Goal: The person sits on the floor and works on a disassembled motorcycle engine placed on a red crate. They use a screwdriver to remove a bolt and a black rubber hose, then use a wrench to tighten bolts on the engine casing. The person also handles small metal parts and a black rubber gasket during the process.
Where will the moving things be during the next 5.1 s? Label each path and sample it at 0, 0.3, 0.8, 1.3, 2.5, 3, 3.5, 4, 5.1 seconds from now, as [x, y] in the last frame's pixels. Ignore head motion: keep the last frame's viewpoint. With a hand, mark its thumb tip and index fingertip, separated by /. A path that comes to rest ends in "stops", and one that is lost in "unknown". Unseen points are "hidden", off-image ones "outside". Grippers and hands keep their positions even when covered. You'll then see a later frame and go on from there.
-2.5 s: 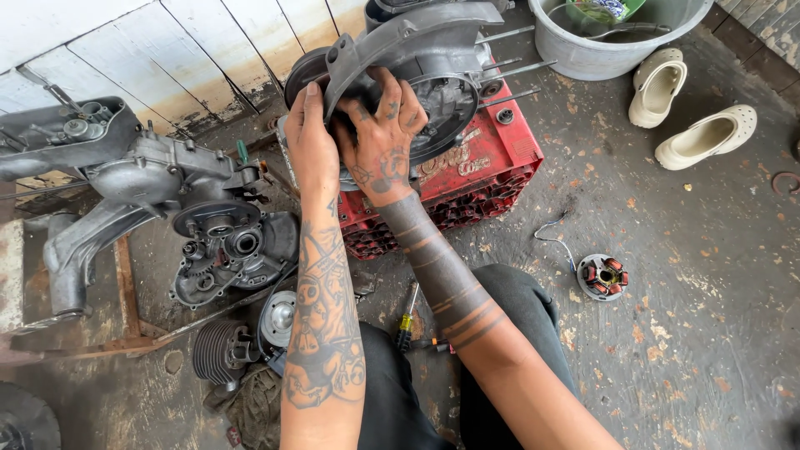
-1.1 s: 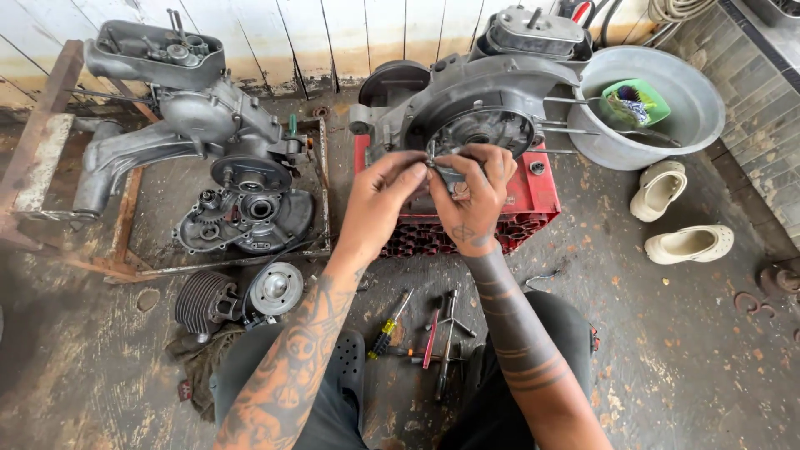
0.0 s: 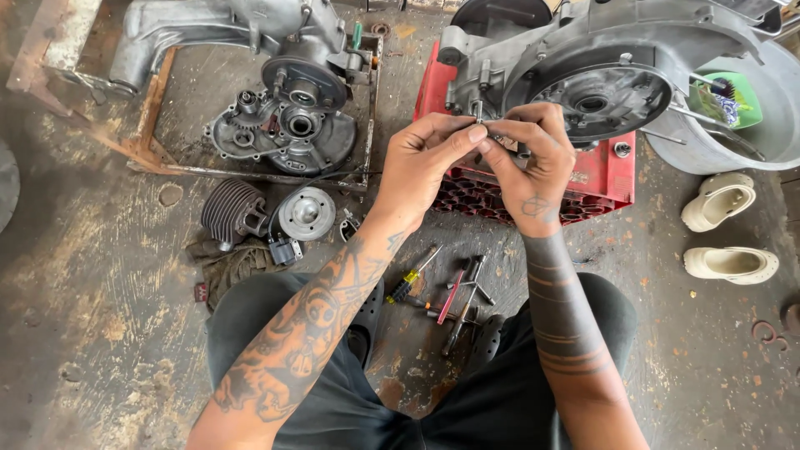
small metal bolt: [478, 112] [464, 109] [463, 115] [484, 135] [581, 145] [691, 226] [705, 231] [699, 220] [705, 233]
left hand: [480, 134]/[473, 122] [466, 129]/[460, 116] [466, 136]/[459, 121] [487, 155]/[480, 135] [580, 161]/[587, 136] [696, 247]/[713, 222] [707, 247]/[715, 223] [696, 237]/[702, 212] [697, 250]/[712, 233]
right hand: [475, 135]/[486, 125] [500, 127]/[490, 126] [468, 167]/[476, 161] [474, 158]/[476, 162] [529, 175]/[532, 164] [720, 231]/[730, 235] [720, 235]/[723, 222] [719, 227]/[726, 217] [702, 240]/[721, 231]

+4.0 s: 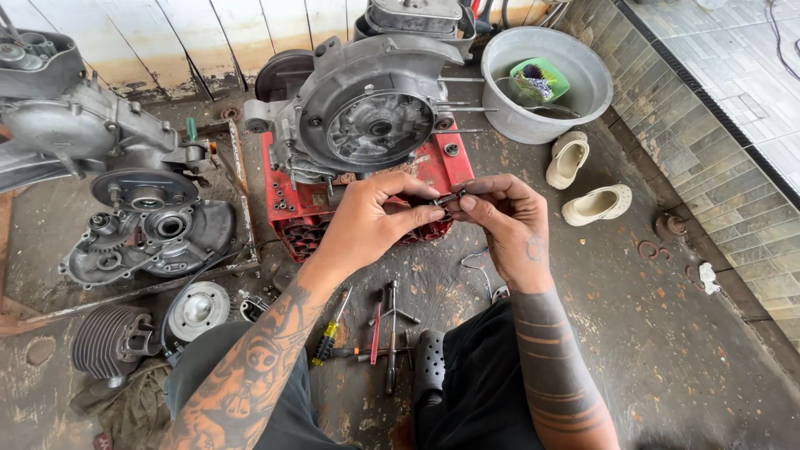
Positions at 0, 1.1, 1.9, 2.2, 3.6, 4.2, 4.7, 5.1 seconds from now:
small metal bolt: [445, 199] [447, 208] [447, 220] [443, 209] hidden hidden hidden hidden
left hand: [439, 214]/[438, 193] [439, 225]/[440, 208] [439, 230]/[444, 218] [431, 224]/[435, 211] [366, 259]/[374, 262] [280, 313]/[274, 296] [268, 273]/[268, 268] [266, 233]/[252, 227]
right hand: [465, 199]/[470, 189] [455, 213]/[466, 201] [463, 197]/[453, 188] [458, 218]/[456, 199] [382, 240]/[396, 273] [355, 297]/[356, 289] [375, 283]/[375, 278] [333, 270]/[331, 263]

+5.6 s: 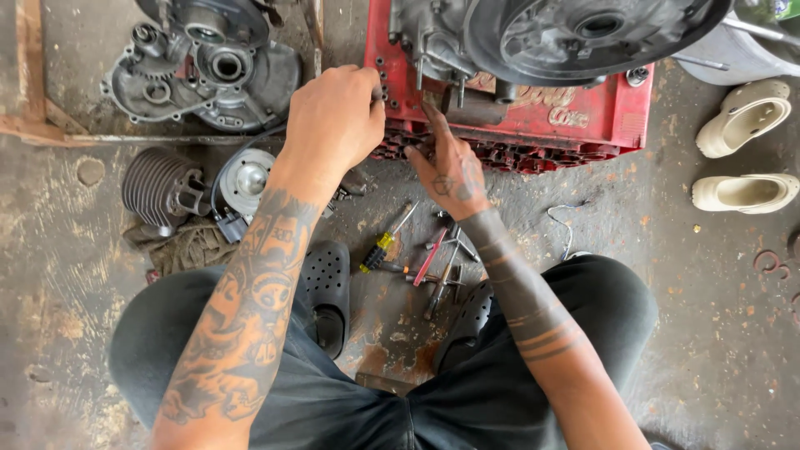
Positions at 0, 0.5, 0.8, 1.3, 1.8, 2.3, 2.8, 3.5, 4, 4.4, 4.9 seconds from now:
left hand: [369, 103]/[365, 102] [373, 79]/[381, 66] [436, 56]/outside [500, 3]/outside outside outside outside [481, 24]/outside [437, 225]/[450, 210] [442, 201]/[449, 195] [451, 194]/[454, 194]
right hand: [414, 152]/[431, 99] [418, 118]/[423, 103] [419, 116]/[423, 114] [425, 121]/[429, 115] [431, 118]/[433, 110] [434, 113]/[437, 109] [437, 114]/[441, 108] [447, 165]/[442, 160] [509, 185]/[510, 176] [522, 182]/[523, 176] [518, 156]/[515, 146]

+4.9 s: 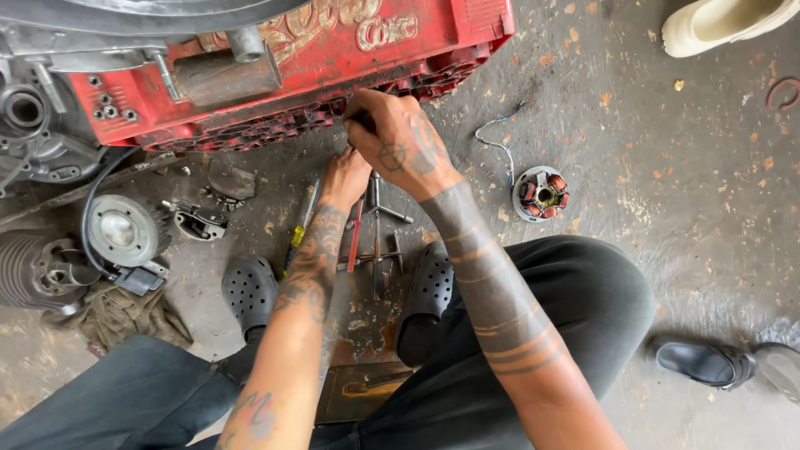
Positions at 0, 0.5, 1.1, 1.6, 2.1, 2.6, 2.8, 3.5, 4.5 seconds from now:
small metal bolt: hidden [279, 216] [200, 425] [85, 449] [216, 410] [213, 407] [214, 407] [196, 395] [200, 336]
left hand: [365, 163]/[370, 159] [274, 229]/[280, 214] [198, 430]/[191, 437] outside outside outside outside outside [150, 385]/[176, 351]
right hand: [350, 129]/[348, 113] [322, 134]/[308, 133] [308, 289]/[292, 275] [253, 366]/[210, 331] [283, 345]/[288, 300] [287, 349]/[287, 312] [281, 359]/[282, 321] [245, 365]/[236, 339] [217, 320]/[221, 289]

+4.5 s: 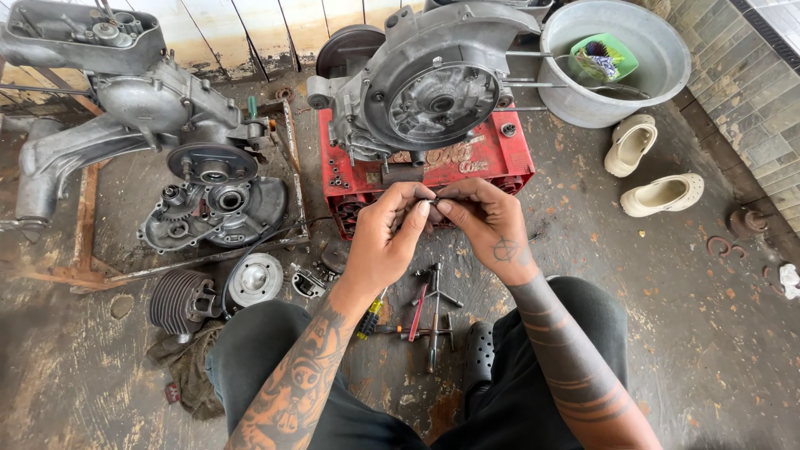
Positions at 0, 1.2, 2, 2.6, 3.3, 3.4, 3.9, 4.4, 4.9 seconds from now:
left hand: [423, 204]/[433, 196] [430, 212]/[441, 203] [424, 206]/[434, 196] [423, 206]/[432, 198] [426, 209]/[436, 199] [425, 208]/[433, 197] [360, 189]/[356, 169] [293, 187]/[291, 178] [282, 176]/[280, 168]
right hand: [432, 206]/[435, 196] [455, 182]/[452, 211] [443, 189]/[441, 209] [443, 192]/[441, 206] [441, 193]/[447, 220] [440, 191]/[446, 221] [420, 182]/[420, 201] [353, 200]/[361, 195] [352, 201]/[355, 192]

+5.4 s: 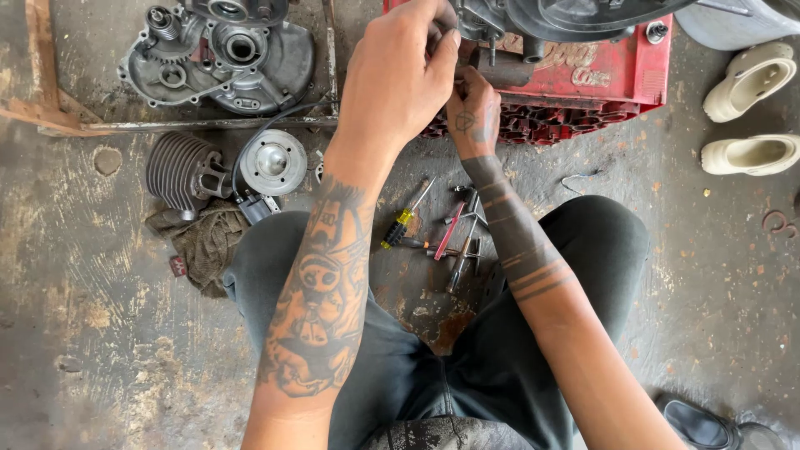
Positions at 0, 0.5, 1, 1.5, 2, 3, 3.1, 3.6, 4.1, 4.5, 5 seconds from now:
left hand: [449, 42]/[448, 31] [483, 39]/[479, 28] [447, 105]/[442, 95] [373, 142]/[369, 128] [362, 137]/[367, 126] [378, 150]/[370, 130] [372, 157]/[365, 136] [376, 188]/[368, 164] [389, 169]/[378, 143] [428, 176]/[417, 153] [467, 202]/[458, 176]
right hand: [449, 86]/[451, 77] [442, 87]/[453, 79] [446, 170]/[444, 161] [455, 187]/[456, 179] [412, 142]/[413, 133] [448, 78]/[448, 67] [447, 83]/[451, 68] [432, 91]/[447, 52] [433, 88]/[441, 52] [463, 135]/[462, 121] [485, 228]/[489, 224]

